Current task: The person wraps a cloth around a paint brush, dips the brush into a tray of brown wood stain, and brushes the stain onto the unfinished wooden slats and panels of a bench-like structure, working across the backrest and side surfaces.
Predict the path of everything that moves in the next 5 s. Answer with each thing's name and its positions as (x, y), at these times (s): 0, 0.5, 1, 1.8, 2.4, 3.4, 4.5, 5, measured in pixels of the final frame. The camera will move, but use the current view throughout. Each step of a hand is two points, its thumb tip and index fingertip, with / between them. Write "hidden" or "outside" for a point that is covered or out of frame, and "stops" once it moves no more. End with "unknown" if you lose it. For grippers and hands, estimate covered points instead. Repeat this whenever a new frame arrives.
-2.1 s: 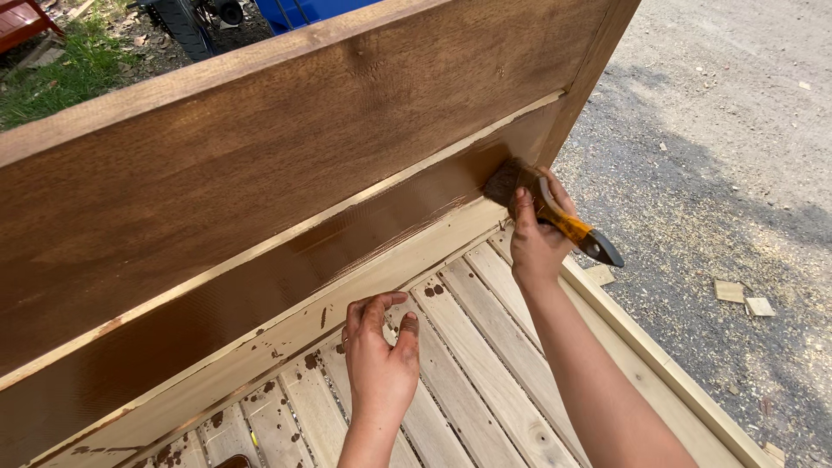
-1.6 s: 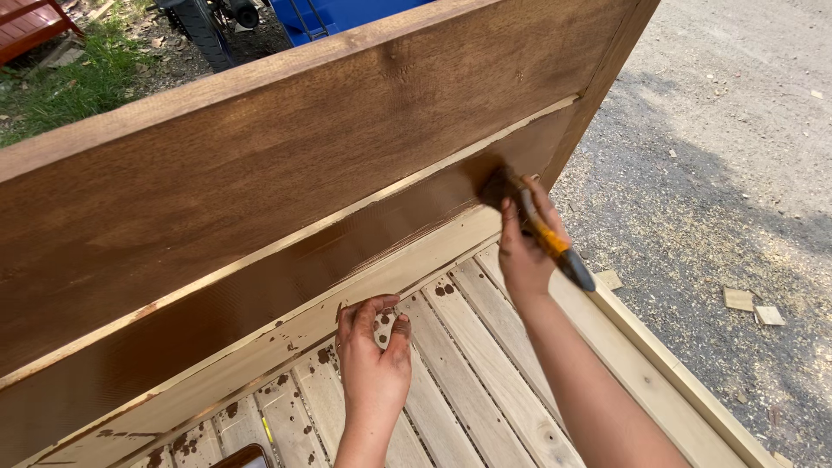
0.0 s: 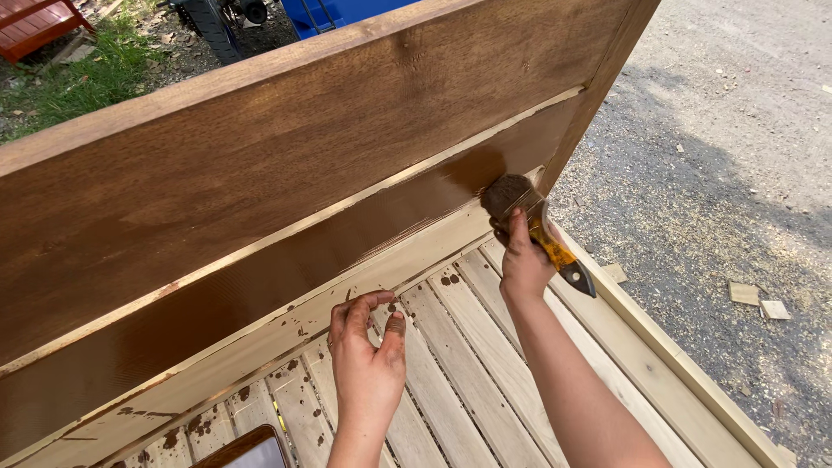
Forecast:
paint brush with orange and black handle: (539, 235) (519, 247) (548, 218) (482, 259) (522, 234) (452, 265) (478, 262) (438, 267)
left hand: (397, 317)/(390, 301) (390, 319)/(384, 303) (390, 327)/(381, 310) (351, 336)/(341, 321) (346, 336)/(336, 320) (315, 341)/(304, 327) (295, 356)/(286, 342) (277, 365)/(266, 351)
right hand: (513, 218)/(526, 216) (510, 218)/(521, 215) (512, 210)/(517, 209) (452, 249)/(462, 243) (496, 219)/(516, 223) (421, 251)/(427, 250) (456, 240)/(463, 243) (406, 256)/(413, 254)

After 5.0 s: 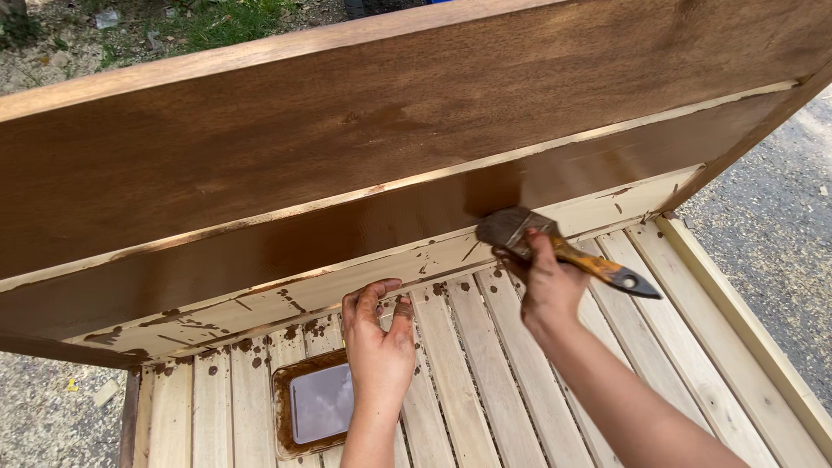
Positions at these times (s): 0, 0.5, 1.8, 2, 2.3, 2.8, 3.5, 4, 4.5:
paint brush with orange and black handle: (564, 252) (677, 192) (606, 213) (498, 180) (158, 299) (636, 139) (325, 235) (688, 111) (525, 150)
left hand: (403, 302)/(395, 287) (348, 307)/(341, 292) (249, 325)/(240, 309) (223, 301)/(213, 285) (252, 295)/(229, 275) (298, 269)/(289, 251) (271, 289)/(264, 272) (259, 282)/(250, 266) (300, 260)/(293, 230)
right hand: (534, 233)/(537, 234) (646, 175)/(686, 163) (584, 185)/(594, 178) (477, 134)/(503, 130) (166, 267)/(161, 211) (605, 110)/(618, 109) (311, 175)/(331, 135) (670, 76)/(684, 76) (452, 107)/(474, 87)

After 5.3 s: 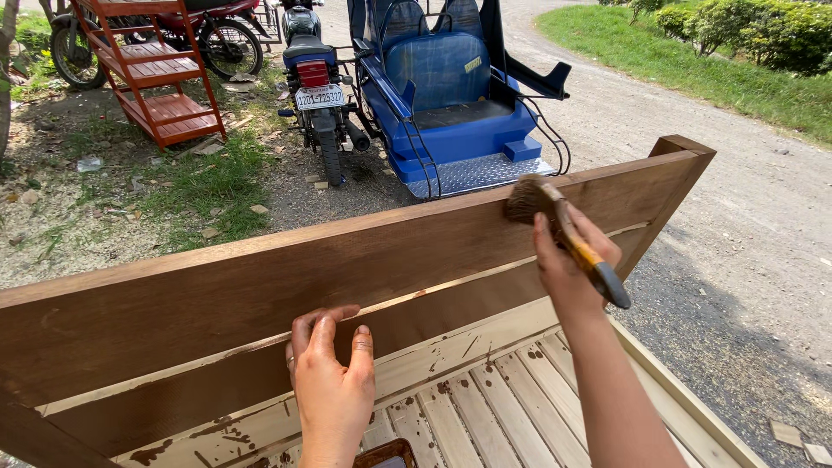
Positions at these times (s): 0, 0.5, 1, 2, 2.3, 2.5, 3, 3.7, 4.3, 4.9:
paint brush with orange and black handle: (569, 238) (607, 240) (516, 266) (447, 302) (224, 401) (239, 382) (481, 330) outside outside outside
rectangular tray of brown stain: (386, 459) (386, 459) (386, 459) (386, 459) (386, 459) (386, 459) (386, 459) (386, 459) outside outside
left hand: (363, 331)/(354, 313) (363, 344)/(355, 329) (353, 353)/(344, 337) (292, 409)/(284, 396) (226, 449)/(216, 433) (236, 443)/(223, 426) (258, 456)/(250, 440) outside outside outside
right hand: (542, 215)/(556, 200) (570, 219)/(579, 216) (511, 246)/(524, 220) (443, 275)/(461, 257) (215, 368)/(236, 319) (210, 367)/(215, 337) (455, 308)/(471, 301) outside outside (371, 459)/(374, 444)

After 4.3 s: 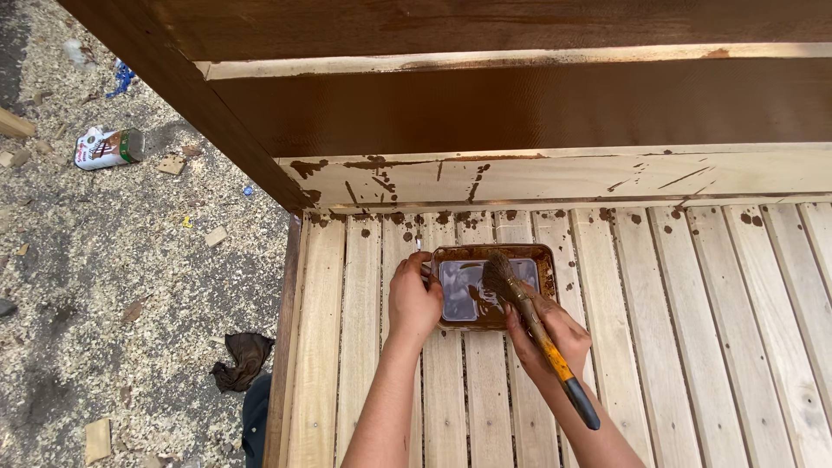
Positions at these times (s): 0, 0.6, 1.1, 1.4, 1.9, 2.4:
paint brush with orange and black handle: (537, 331) (537, 284) (693, 242) (623, 244) (624, 247) (445, 251)
rectangular tray of brown stain: (493, 287) (476, 299) (489, 307) stops
left hand: (430, 283)/(425, 255) (422, 289)/(404, 259) (465, 264)/(451, 240) (439, 251)/(432, 230) (426, 248)/(423, 231) (396, 241)/(388, 227)
right hand: (507, 306)/(518, 302) (511, 263)/(520, 251) (681, 204)/(702, 198) (616, 213)/(637, 202) (615, 212)/(627, 208) (433, 230)/(453, 206)

